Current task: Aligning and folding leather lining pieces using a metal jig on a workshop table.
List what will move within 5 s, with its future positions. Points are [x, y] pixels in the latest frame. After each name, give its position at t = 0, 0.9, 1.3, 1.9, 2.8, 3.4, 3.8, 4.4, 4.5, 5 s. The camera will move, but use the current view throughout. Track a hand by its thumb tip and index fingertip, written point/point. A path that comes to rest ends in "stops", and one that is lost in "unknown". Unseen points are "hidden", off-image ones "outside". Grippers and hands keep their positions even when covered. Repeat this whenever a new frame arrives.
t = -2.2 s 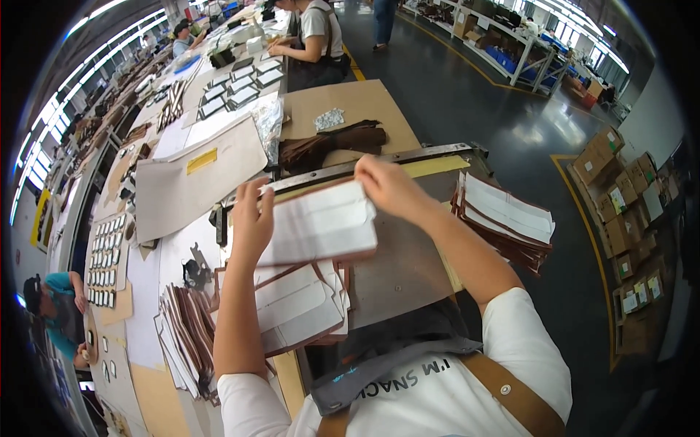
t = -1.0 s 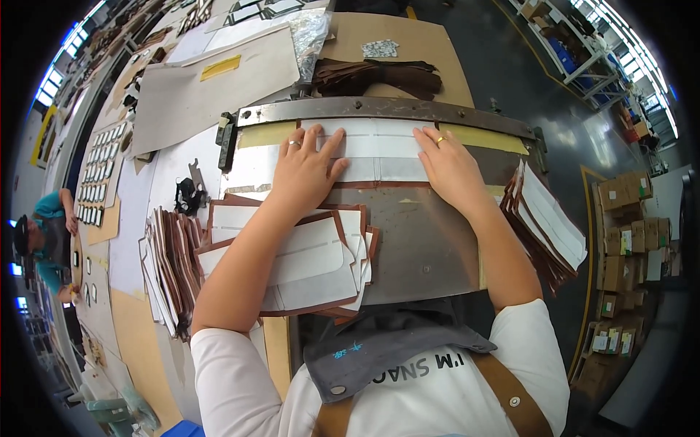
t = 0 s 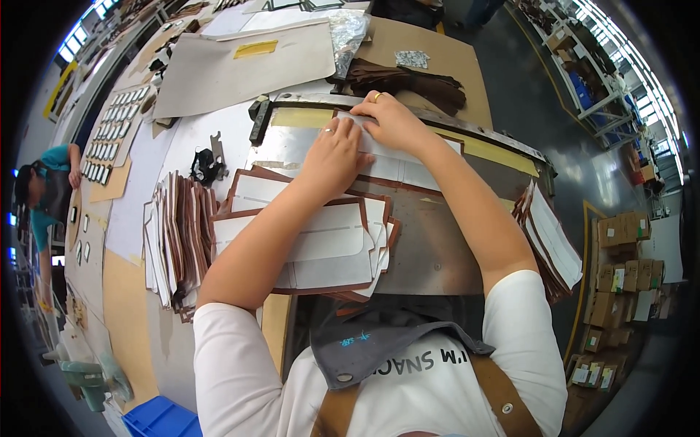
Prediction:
white-lined brown leather piece: [396, 156] [398, 164] [392, 162] [394, 156] [381, 165] [357, 167] [363, 167] [367, 169] [368, 169] [360, 165]
left hand: [368, 155]/[359, 126] [356, 112]/[343, 100] [353, 105]/[348, 108] [329, 101]/[328, 103] [394, 130]/[400, 112] [402, 151]/[397, 144] [401, 158]/[403, 153] [396, 163]/[402, 164] [395, 163]/[402, 165] [393, 166]/[397, 175]
right hand: [365, 122]/[355, 111] [419, 154]/[425, 146] [451, 167]/[450, 157] [462, 150]/[463, 135] [432, 148]/[436, 135] [415, 152]/[413, 147] [415, 162]/[418, 155] [417, 163]/[423, 161] stops

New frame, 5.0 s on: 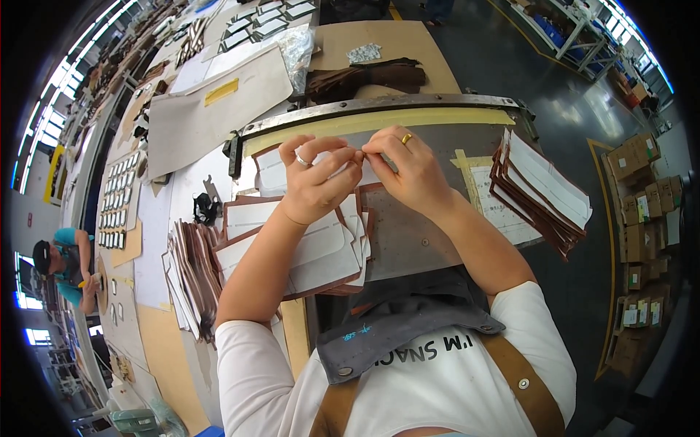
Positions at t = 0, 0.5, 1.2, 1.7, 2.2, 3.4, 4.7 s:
white-lined brown leather piece: [319, 169] [312, 172] [362, 141] [361, 143] [368, 141] [371, 143] [543, 181]
left hand: [352, 160]/[355, 168] [353, 161]/[358, 165] [313, 128]/[310, 114] [340, 159]/[326, 139] [344, 155]/[330, 128] [340, 147]/[320, 121] [309, 120]/[298, 97]
right hand: [371, 153]/[372, 149] [372, 153]/[372, 149] [346, 115]/[328, 114] [406, 139]/[399, 123] [408, 141]/[401, 121] [349, 130]/[342, 123] [518, 167]/[517, 160]

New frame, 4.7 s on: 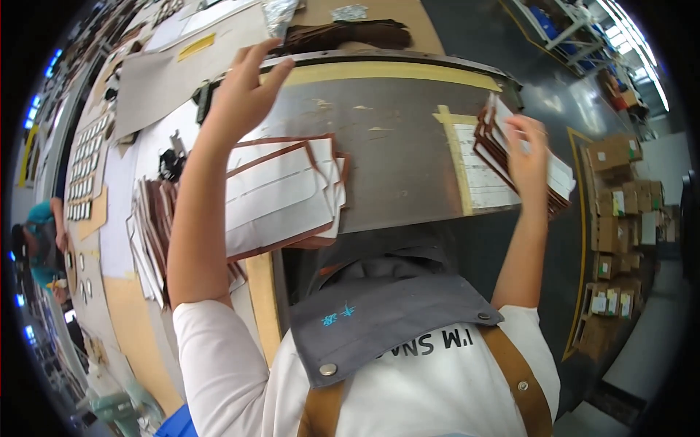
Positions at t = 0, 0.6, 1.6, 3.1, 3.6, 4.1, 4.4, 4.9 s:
white-lined brown leather piece: [262, 199] [264, 197] [353, 94] [350, 93] [347, 91] [350, 101] [347, 118] [356, 94]
left hand: [291, 63]/[281, 41] [282, 155]/[274, 139] [306, 106]/[299, 84] [306, 108]/[305, 86] [308, 105]/[303, 85] [315, 106]/[296, 86] [329, 97]/[322, 82] [349, 61]/[354, 47]
right hand: [504, 132]/[503, 126] [328, 134]/[326, 121] [407, 69]/[410, 65] [412, 103]/[401, 85] [334, 76]/[324, 66] [375, 85]/[384, 74] [372, 99]/[386, 93] [382, 74]/[389, 74]

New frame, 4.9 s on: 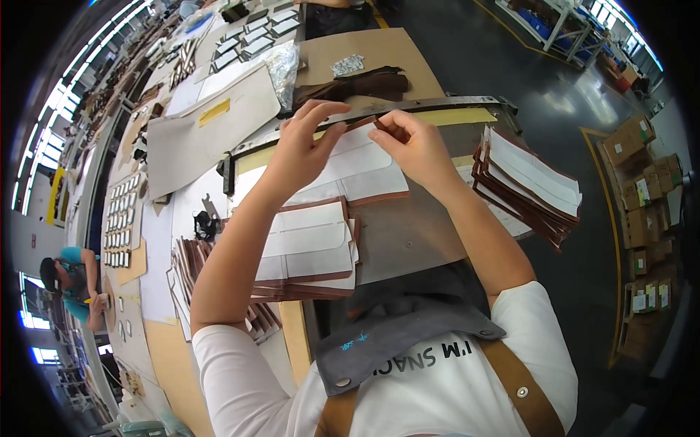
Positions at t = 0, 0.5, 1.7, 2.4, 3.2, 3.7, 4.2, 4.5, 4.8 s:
white-lined brown leather piece: [345, 166] [338, 167] [351, 150] [357, 152] [359, 153] [359, 154] [359, 154] [357, 149] [366, 136]
left hand: [341, 127]/[344, 113] [346, 115]/[348, 110] [329, 166]/[320, 144] [335, 167]/[324, 145] [332, 170]/[320, 146] [332, 161]/[308, 139] [316, 154]/[303, 137] [304, 151]/[290, 133] [304, 140]/[294, 123]
right hand: [373, 134]/[380, 131] [355, 129]/[360, 121] [397, 145]/[395, 126] [402, 145]/[394, 129] [330, 145]/[321, 133] [366, 135]/[358, 127] [423, 132]/[428, 122] [420, 127]/[419, 111] [442, 122]/[444, 111]

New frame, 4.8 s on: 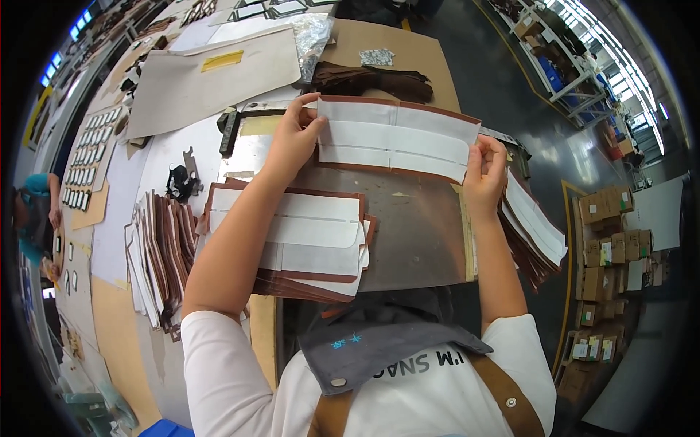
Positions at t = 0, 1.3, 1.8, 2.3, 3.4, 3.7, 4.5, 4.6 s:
white-lined brown leather piece: [394, 138] [532, 217] stops
white-lined brown leather piece: [284, 232] [284, 232] [345, 171] [372, 151] [373, 153] [372, 152] [372, 160] [372, 166]
left hand: [325, 120]/[317, 99] [330, 110]/[336, 99] [324, 113]/[327, 99] [329, 154]/[329, 129] [326, 155]/[330, 134] [329, 156]/[329, 129] [313, 117]/[304, 107] [303, 108]/[297, 98]
right hand: [471, 149]/[476, 140] [382, 195]/[377, 181] [413, 140]/[405, 130] [416, 144]/[416, 136] [406, 150]/[403, 135] [336, 127]/[327, 116] [378, 137]/[386, 122] [379, 144]/[386, 131]

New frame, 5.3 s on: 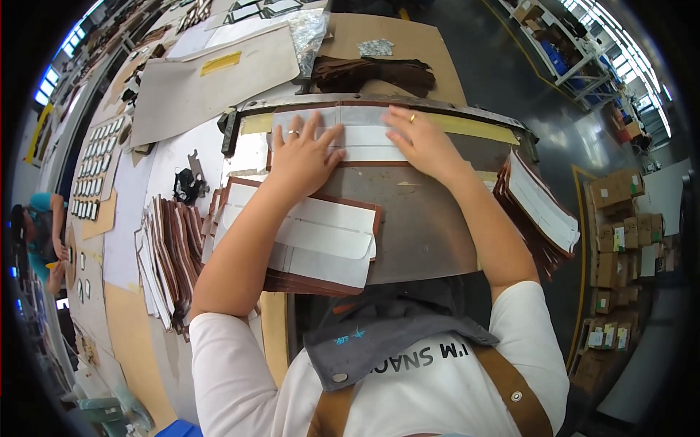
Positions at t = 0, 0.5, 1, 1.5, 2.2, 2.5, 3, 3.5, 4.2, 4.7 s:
white-lined brown leather piece: [355, 135] [361, 138] [362, 146] [365, 137] [358, 141] [369, 135] [534, 209] [540, 206] stops
white-lined brown leather piece: [297, 235] [297, 235] [297, 235] [297, 235] [297, 235] [297, 235] [297, 235] [298, 222] [361, 134] [368, 140]
left hand: [339, 155]/[336, 128] [344, 151]/[341, 125] [347, 154]/[342, 129] [340, 147]/[335, 123] [338, 140]/[312, 111] [321, 117]/[304, 99] [312, 106]/[301, 86] [297, 76]/[283, 57] [321, 142]/[314, 124] [329, 146]/[320, 122]
right hand: [390, 137]/[387, 123] [406, 142]/[403, 122] [407, 145]/[404, 128] [345, 121]/[335, 108] [419, 120]/[422, 113] [435, 129]/[440, 114] [583, 221]/[585, 214] [362, 196]/[360, 174] [418, 117]/[420, 101] [411, 139]/[409, 121]

